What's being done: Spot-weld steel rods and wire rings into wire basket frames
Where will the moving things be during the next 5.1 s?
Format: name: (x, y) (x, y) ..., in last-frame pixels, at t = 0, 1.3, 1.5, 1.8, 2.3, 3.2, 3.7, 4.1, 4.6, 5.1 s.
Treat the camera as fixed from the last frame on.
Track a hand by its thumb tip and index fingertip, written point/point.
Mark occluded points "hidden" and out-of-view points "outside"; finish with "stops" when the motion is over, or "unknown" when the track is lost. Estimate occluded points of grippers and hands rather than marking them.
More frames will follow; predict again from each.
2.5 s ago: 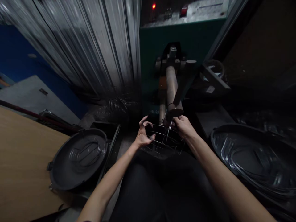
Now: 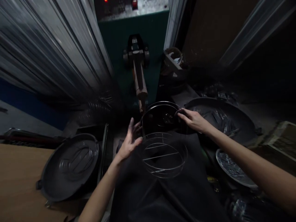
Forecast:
wire basket frame with arched handles: (164, 142) (158, 154) (157, 153) (158, 152) (152, 133) (145, 118) (147, 118) (145, 121) (142, 122) (143, 121)
left hand: (139, 136)/(130, 118) (163, 129)/(161, 132) (165, 127)/(163, 131) (152, 179)/(157, 164) (148, 140)/(139, 128) (143, 122)/(132, 109) (142, 119)/(131, 106) (139, 121)/(134, 114) (136, 120)/(130, 113) (135, 120)/(130, 112)
right hand: (178, 116)/(177, 116) (161, 133)/(157, 126) (156, 154)/(154, 155) (159, 150)/(160, 152) (149, 117)/(153, 117) (143, 101)/(147, 102) (144, 99)/(149, 101) (144, 101)/(148, 102) (142, 101)/(146, 101) (141, 99)/(146, 100)

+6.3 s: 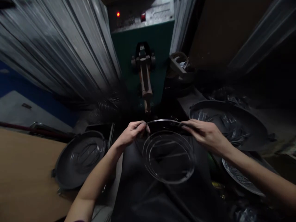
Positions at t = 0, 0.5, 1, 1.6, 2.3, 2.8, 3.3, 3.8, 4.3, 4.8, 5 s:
wire basket frame with arched handles: (167, 151) (170, 186) (171, 181) (160, 157) (158, 156) (157, 157) (160, 156) (164, 161) (156, 148) (153, 127) (148, 126)
left hand: (147, 124)/(149, 133) (152, 139)/(156, 134) (154, 135)/(157, 132) (144, 116)/(145, 117) (144, 115)/(146, 115) (142, 114)/(142, 117) (144, 114)/(144, 117) (128, 140)/(134, 143) (130, 142)/(133, 142) (133, 125)/(136, 127) (131, 125)/(134, 127)
right hand: (183, 128)/(176, 125) (173, 138)/(170, 140) (173, 135)/(163, 128) (160, 116)/(154, 114) (158, 114)/(155, 114) (154, 113)/(155, 116) (158, 112)/(161, 117) (175, 119)/(177, 124) (203, 135)/(196, 133) (234, 171)/(235, 173) (239, 166)/(236, 165)

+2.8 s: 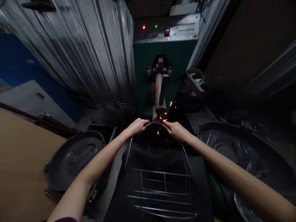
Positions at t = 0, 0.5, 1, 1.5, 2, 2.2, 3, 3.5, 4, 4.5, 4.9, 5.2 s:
wire basket frame with arched handles: (160, 176) (164, 177) (168, 184) (160, 165) (160, 141) (154, 139) (145, 134) (144, 132) (143, 132) (143, 131) (140, 131) (142, 139)
short steel rod: hidden hidden hidden hidden hidden hidden (160, 131) (158, 127) (156, 126) (156, 125) (153, 123) hidden
left hand: (150, 124)/(149, 127) (152, 125)/(151, 128) (132, 151)/(137, 156) (134, 153)/(137, 154) (139, 135)/(142, 137) (137, 135)/(140, 137) (128, 132)/(132, 136) (127, 130)/(132, 134) (128, 129)/(131, 133) (126, 126)/(129, 131) (124, 124)/(128, 129) (137, 149)/(139, 152)
right hand: (162, 125)/(164, 129) (168, 126)/(170, 131) (187, 138)/(188, 144) (218, 162)/(208, 158) (249, 212)/(249, 216) (257, 210)/(252, 207) (160, 132)/(162, 133) (158, 129)/(161, 129) (156, 127)/(160, 128) (161, 132)/(162, 133) (161, 138)/(162, 140) (150, 136)/(149, 137)

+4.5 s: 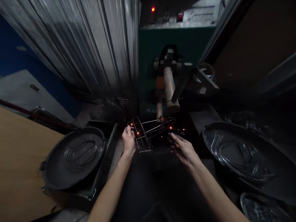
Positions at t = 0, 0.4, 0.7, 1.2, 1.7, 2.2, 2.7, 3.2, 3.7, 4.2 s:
wire basket frame with arched handles: (148, 131) (145, 130) (147, 139) (154, 152) (158, 145) (153, 140) (150, 135) (149, 133) stops
short steel rod: hidden hidden hidden hidden hidden hidden (171, 130) (166, 126) (165, 125) (163, 123)
left hand: (129, 124)/(133, 130) (128, 122)/(132, 128) (142, 151)/(143, 153) (133, 141)/(137, 143) (139, 140)/(142, 142) (134, 137)/(138, 138) (130, 134)/(134, 136) (130, 131)/(135, 133) (130, 129)/(135, 132) (130, 128)/(134, 131)
right hand: (169, 133)/(170, 133) (170, 140)/(170, 141) (158, 137)/(156, 138) (166, 176)/(162, 171) (249, 207)/(265, 220) (251, 193)/(252, 197) (173, 131)/(172, 132) (168, 128)/(169, 128) (165, 126)/(168, 127) (175, 134)/(177, 134)

